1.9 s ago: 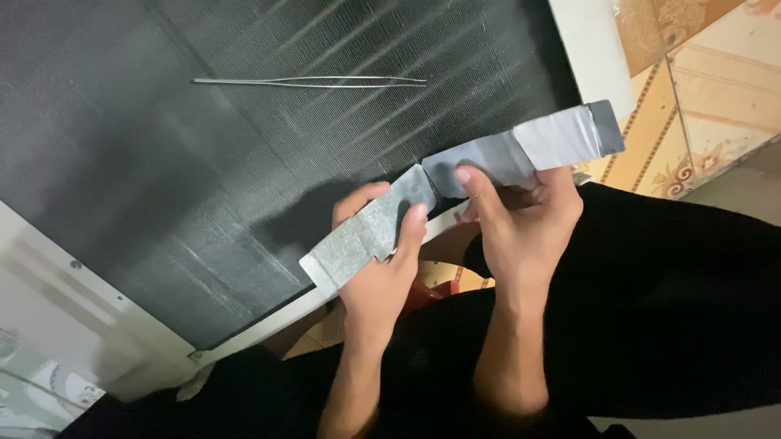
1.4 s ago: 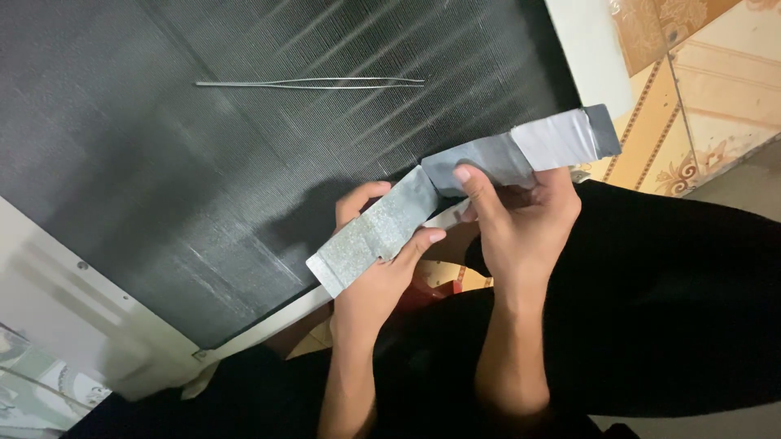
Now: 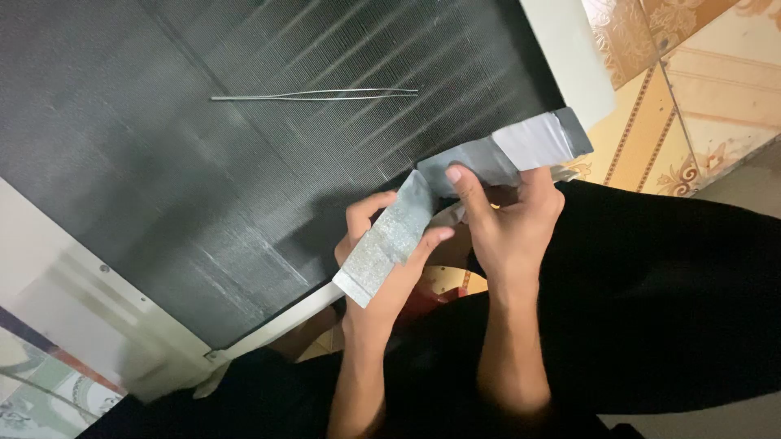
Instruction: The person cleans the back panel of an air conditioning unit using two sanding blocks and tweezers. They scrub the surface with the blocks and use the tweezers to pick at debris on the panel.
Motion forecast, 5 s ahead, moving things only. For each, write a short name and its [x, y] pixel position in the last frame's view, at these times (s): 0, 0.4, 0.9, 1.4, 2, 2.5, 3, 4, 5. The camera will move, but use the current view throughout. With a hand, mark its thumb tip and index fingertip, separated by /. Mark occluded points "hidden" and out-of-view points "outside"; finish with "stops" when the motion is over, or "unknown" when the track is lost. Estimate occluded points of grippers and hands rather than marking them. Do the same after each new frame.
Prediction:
gray metal strip with white label: [503, 152] [505, 155] [498, 158] [490, 156] [487, 160] [491, 167] [490, 172] [494, 166] [506, 164]
left hand: [449, 234]/[386, 199] [411, 211]/[395, 196] [402, 212]/[401, 200] [397, 210]/[395, 199] [396, 206]/[400, 200] [400, 206]/[402, 197] [399, 202]/[401, 197] [395, 204]/[403, 200] [393, 199]/[403, 198]
right hand: [453, 172]/[497, 160] [459, 168]/[500, 159] [454, 167]/[493, 173] [448, 171]/[485, 172] [440, 171]/[480, 176] [440, 168]/[481, 176] [444, 166]/[480, 181] [451, 163]/[478, 173] [459, 164]/[477, 170]

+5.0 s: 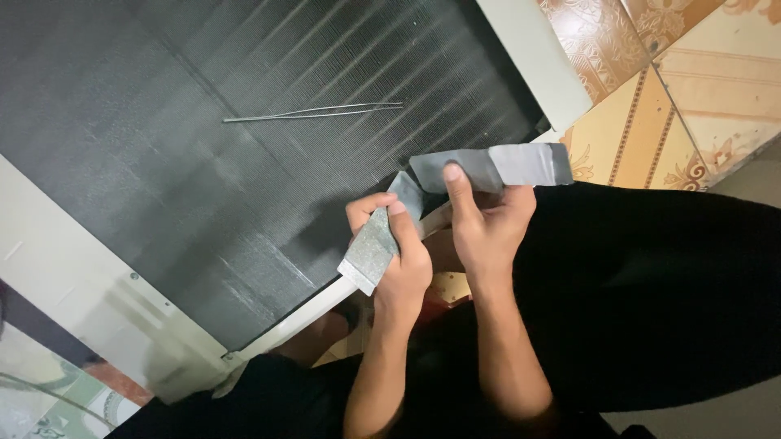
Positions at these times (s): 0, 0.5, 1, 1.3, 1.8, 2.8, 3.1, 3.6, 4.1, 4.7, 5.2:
gray metal strip with white label: [492, 168] [483, 169] [485, 170] [501, 163] [523, 162] [502, 161] [482, 161] [469, 161] stops
left hand: [387, 206]/[397, 204] [390, 204]/[396, 200] [396, 202]/[403, 200] [391, 200]/[398, 197] [390, 201]/[395, 197] [385, 201]/[393, 200] [385, 200]/[393, 202] [394, 198]/[398, 203] [397, 204]/[398, 199] [407, 208]/[408, 195] [411, 208]/[419, 235]
right hand: [449, 171]/[465, 176] [442, 172]/[462, 178] [447, 171]/[465, 170] [454, 167]/[471, 168] [489, 160]/[510, 154] [460, 164]/[486, 153] [445, 172]/[470, 165] [438, 169]/[462, 167] [437, 175]/[465, 175] [441, 174]/[471, 183] [432, 173]/[474, 211]

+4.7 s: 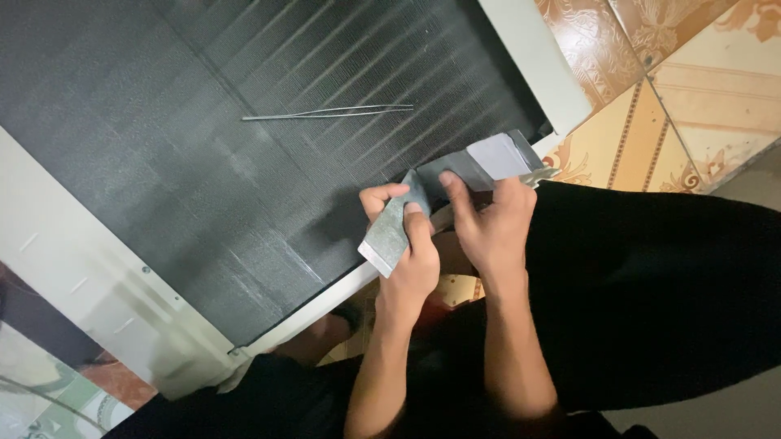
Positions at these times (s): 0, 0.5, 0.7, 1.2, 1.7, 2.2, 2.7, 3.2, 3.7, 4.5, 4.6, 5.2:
speckled galvanized metal strip: [395, 223] [395, 222] [395, 221] [397, 221] [362, 239] [274, 258] [195, 311] [195, 385] [231, 351] [243, 338] [244, 338] [250, 337]
gray metal strip with white label: [476, 167] [471, 169] [469, 169] [468, 169] [525, 166] [503, 176] [369, 266] [354, 254] [347, 264] [340, 278] stops
left hand: [412, 208]/[412, 195] [415, 208]/[423, 234] [414, 208]/[415, 217] [413, 204]/[411, 191] [380, 216]/[373, 202] [280, 235]/[277, 214] [184, 296]/[202, 271] [212, 356]/[197, 348] [259, 325]/[234, 316] [274, 313]/[251, 308] stops
right hand: [445, 175]/[474, 184] [436, 175]/[477, 212] [435, 171]/[481, 219] [435, 174]/[485, 224] [475, 169]/[494, 169] [466, 183]/[483, 171] [325, 263]/[364, 229] [336, 264]/[349, 238] [332, 270]/[336, 248] [324, 281]/[326, 265] [323, 283]/[324, 265] [319, 280]/[319, 265]

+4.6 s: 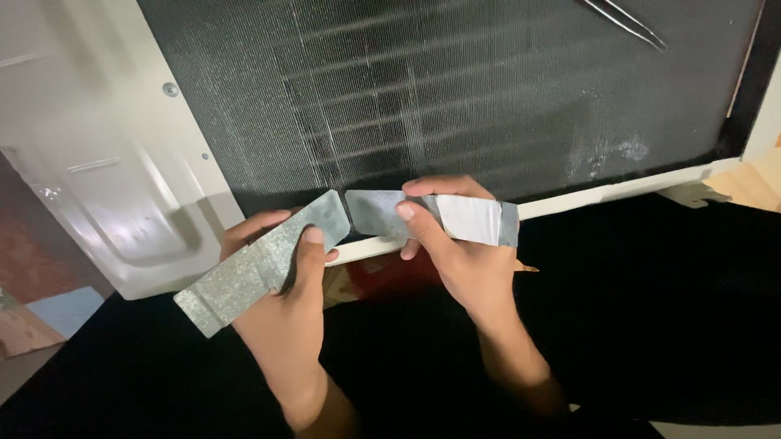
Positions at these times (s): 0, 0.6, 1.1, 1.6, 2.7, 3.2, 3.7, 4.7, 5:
speckled galvanized metal strip: [264, 262] [273, 262] [275, 265] [279, 262] [280, 259] [283, 262] [281, 264] [283, 256] [283, 254]
gray metal strip with white label: [432, 217] [430, 215] [428, 215] [424, 212] [418, 213] [416, 211] [412, 218] stops
left hand: [319, 237]/[284, 221] [324, 241]/[294, 220] [324, 242]/[300, 222] [324, 240]/[302, 226] [309, 239]/[304, 221] [311, 237]/[309, 221] [304, 240]/[302, 226] [312, 235]/[313, 225] [309, 233]/[308, 222]
right hand: [406, 216]/[415, 193] [403, 211]/[411, 190] [398, 213]/[406, 191] [391, 212]/[397, 194] [387, 204]/[390, 194] [385, 202]/[385, 197] [385, 208]/[382, 205] stops

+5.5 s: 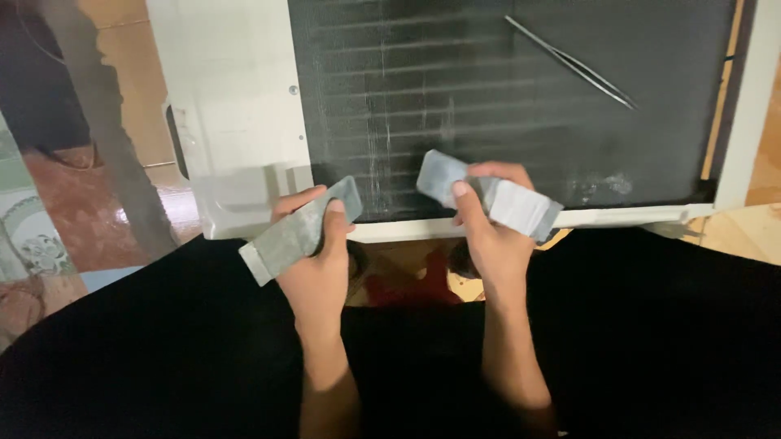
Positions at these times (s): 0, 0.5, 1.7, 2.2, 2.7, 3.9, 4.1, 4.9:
speckled galvanized metal strip: [303, 229] [350, 224] [383, 212] [382, 211] [387, 215] [386, 214] [391, 212] [388, 206]
gray metal strip with white label: [489, 196] [514, 198] [506, 198] [504, 200] [503, 204] [497, 200] [499, 201] [495, 190]
left hand: [339, 203]/[331, 191] [381, 208]/[364, 194] [415, 199]/[402, 189] [416, 201]/[404, 193] [419, 202]/[411, 194] [414, 204]/[408, 196] [416, 206]/[410, 194] [414, 198]/[420, 214]
right hand: [454, 186]/[460, 176] [490, 182]/[496, 174] [477, 185]/[485, 174] [470, 194]/[478, 180] [468, 201]/[472, 183] [473, 187]/[476, 180] [474, 187]/[476, 180] [476, 179]/[475, 172]

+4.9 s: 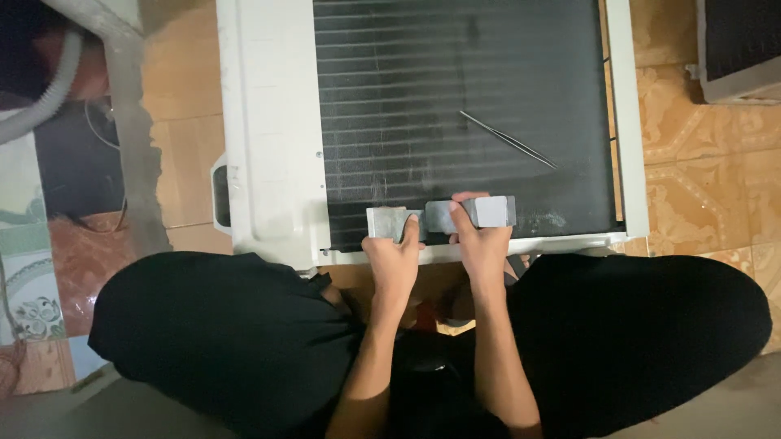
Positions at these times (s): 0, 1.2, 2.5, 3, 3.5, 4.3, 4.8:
speckled galvanized metal strip: [394, 224] [394, 220] [390, 216] [394, 215] [395, 215] [400, 218] [370, 218]
gray metal strip with white label: [470, 215] [470, 210] [487, 208] [481, 206] [479, 205] [475, 206] [492, 212]
left hand: [413, 218]/[417, 230] [409, 214]/[410, 209] [408, 208]/[404, 198] [417, 210]/[408, 197] [418, 213]/[409, 197] [425, 224]/[416, 196] [397, 209]/[392, 196]
right hand: [456, 207]/[455, 203] [455, 202]/[454, 198] [479, 193]/[478, 191] [462, 205]/[476, 188] [458, 200]/[467, 182] [453, 201]/[457, 177] [470, 209]/[475, 190]

